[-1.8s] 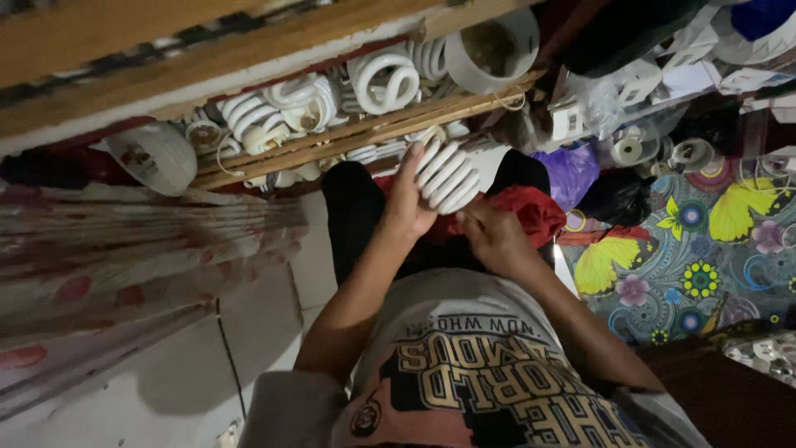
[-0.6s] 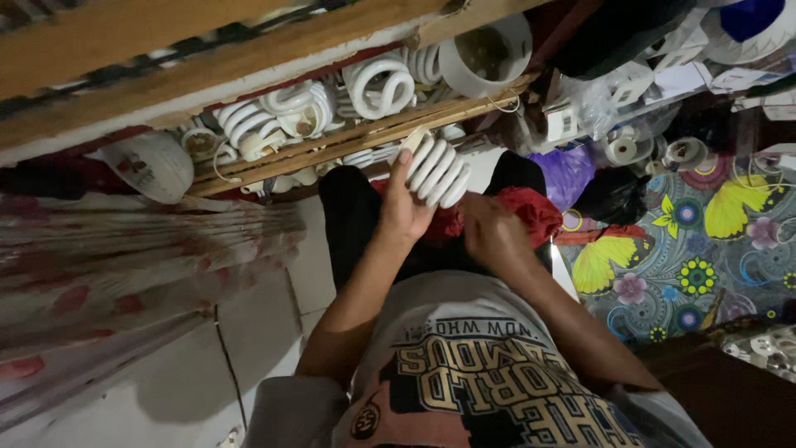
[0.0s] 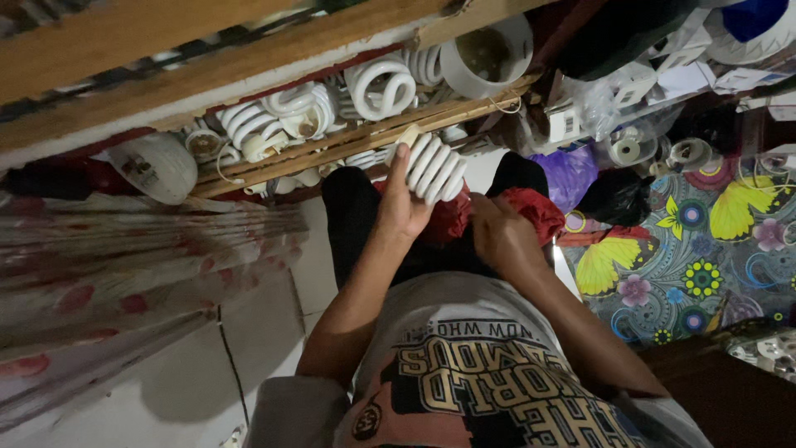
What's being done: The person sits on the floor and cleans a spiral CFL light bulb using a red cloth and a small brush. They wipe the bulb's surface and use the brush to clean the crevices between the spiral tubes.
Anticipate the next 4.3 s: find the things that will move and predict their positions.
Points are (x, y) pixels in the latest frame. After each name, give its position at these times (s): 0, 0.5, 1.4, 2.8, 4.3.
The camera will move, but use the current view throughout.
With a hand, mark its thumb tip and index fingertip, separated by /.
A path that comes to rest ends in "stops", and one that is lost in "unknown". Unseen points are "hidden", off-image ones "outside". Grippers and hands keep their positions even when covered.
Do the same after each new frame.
white spiral CFL bulb: (430, 165) (414, 155) (415, 144) (428, 160) (445, 158)
small purple brush: (468, 197) (453, 195) (451, 185) (457, 196) hidden
left hand: (405, 138)/(425, 139) (394, 126)/(419, 134) (402, 123)/(414, 127) (417, 141)/(428, 141) (428, 138)/(439, 135)
right hand: (469, 217)/(464, 204) (474, 215)/(467, 197) (484, 208)/(471, 192) (467, 203)/(461, 195) (462, 206)/(456, 203)

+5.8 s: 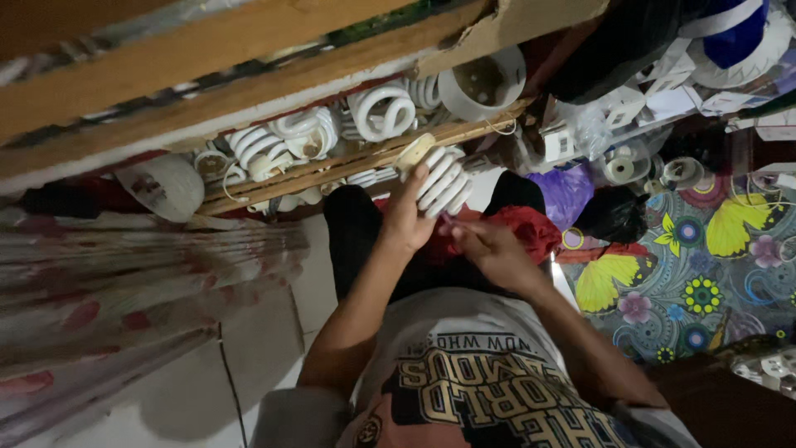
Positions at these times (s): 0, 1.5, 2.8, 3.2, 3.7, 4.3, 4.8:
white spiral CFL bulb: (437, 177) (428, 175) (419, 175) (432, 175) (429, 174) (430, 174) (423, 178)
small purple brush: (449, 219) (459, 203) (451, 208) (460, 206) (464, 196) (453, 207) (444, 217)
left hand: (426, 153)/(433, 151) (414, 152)/(414, 154) (394, 145)/(420, 150) (422, 151)/(432, 149) (414, 155)/(425, 149) (419, 163)/(424, 151) (409, 159)/(419, 157)
right hand: (454, 227)/(446, 224) (476, 224)/(468, 210) (465, 220)/(461, 218) (462, 221)/(459, 212) (478, 213)/(466, 198) (467, 211)/(467, 209) (444, 224)/(442, 219)

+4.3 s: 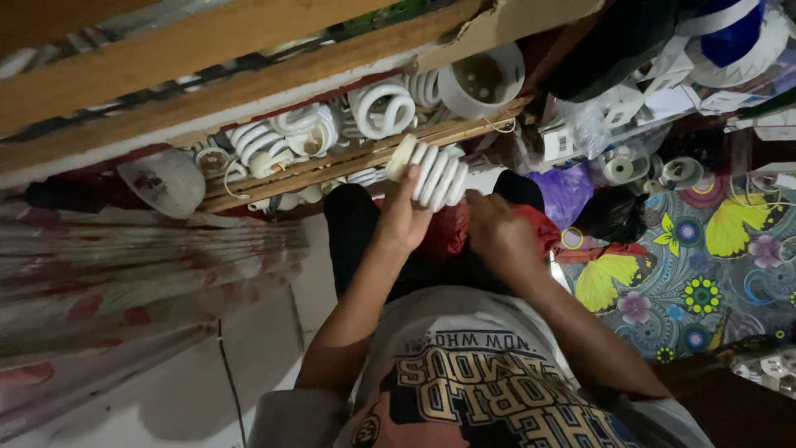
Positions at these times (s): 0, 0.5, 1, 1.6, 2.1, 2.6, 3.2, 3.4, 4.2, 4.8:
white spiral CFL bulb: (432, 173) (424, 176) (426, 177) (416, 169) (410, 168) (415, 172) (429, 177) stops
small purple brush: (454, 206) (445, 215) (438, 214) (441, 214) (443, 206) (445, 207) hidden hidden (449, 215) hidden
left hand: (420, 161)/(426, 150) (411, 157)/(420, 156) (415, 163)/(412, 154) (390, 146)/(409, 151) (385, 144)/(399, 146) (390, 143)/(412, 152) (415, 158)/(426, 154) (416, 159)/(428, 154) (413, 151)/(423, 152) (415, 162)/(422, 147)
right hand: (467, 210)/(467, 208) (445, 222)/(443, 218) (447, 223)/(444, 215) (447, 232)/(445, 222) (464, 224)/(453, 207) (453, 219)/(447, 211) (465, 208)/(459, 205) (461, 209)/(459, 204) (452, 215)/(448, 210) (460, 217)/(453, 212)

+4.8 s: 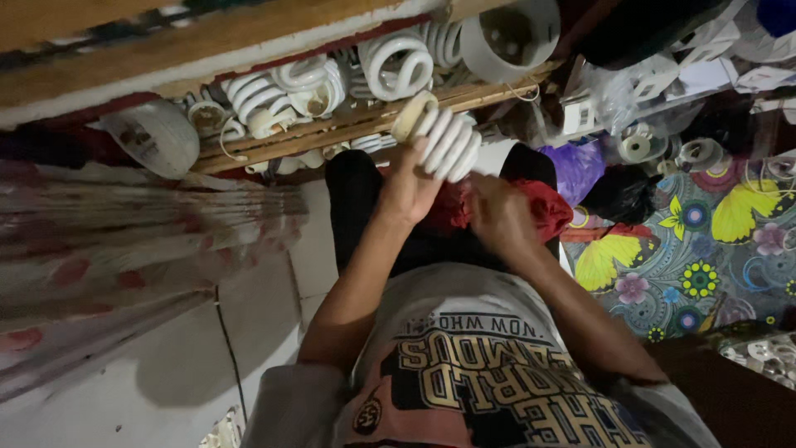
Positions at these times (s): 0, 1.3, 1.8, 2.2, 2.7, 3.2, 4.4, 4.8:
white spiral CFL bulb: (442, 139) (420, 126) (424, 129) (423, 134) (424, 139) (435, 145) stops
small purple brush: hidden (457, 170) (445, 183) (460, 170) (462, 160) (452, 185) hidden hidden
left hand: (425, 128)/(434, 111) (404, 103)/(414, 101) (399, 99)/(414, 103) (394, 99)/(422, 108) (410, 112)/(428, 120) (422, 114)/(441, 115) (437, 119)/(435, 108) (436, 121)/(432, 112)
right hand: (469, 191)/(462, 184) (476, 192)/(469, 179) (457, 202)/(452, 192) (477, 198)/(467, 192) (475, 185)/(468, 166) (454, 191)/(455, 193) (469, 179)/(468, 172) (463, 189)/(454, 179)

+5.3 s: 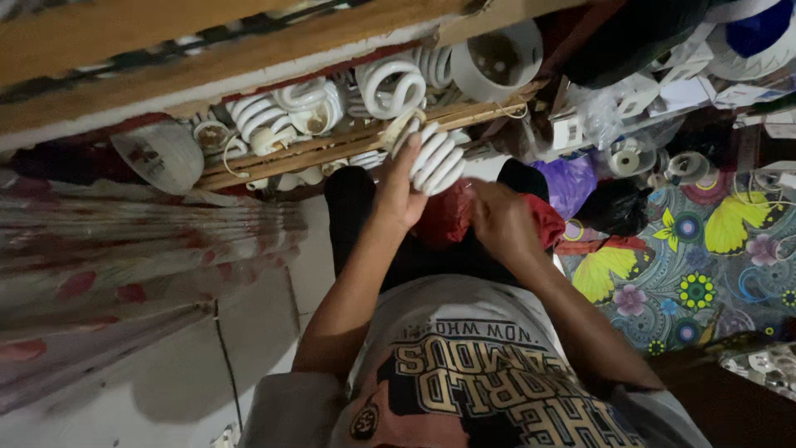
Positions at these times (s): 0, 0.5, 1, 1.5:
small purple brush: hidden (446, 197) (459, 181) (441, 194)
left hand: (422, 128)/(425, 127) (405, 123)/(424, 124) (393, 124)/(417, 127) (393, 118)/(416, 120)
right hand: (464, 200)/(467, 204) (449, 209)/(445, 205) (466, 204)/(461, 193) (451, 214)/(450, 204)

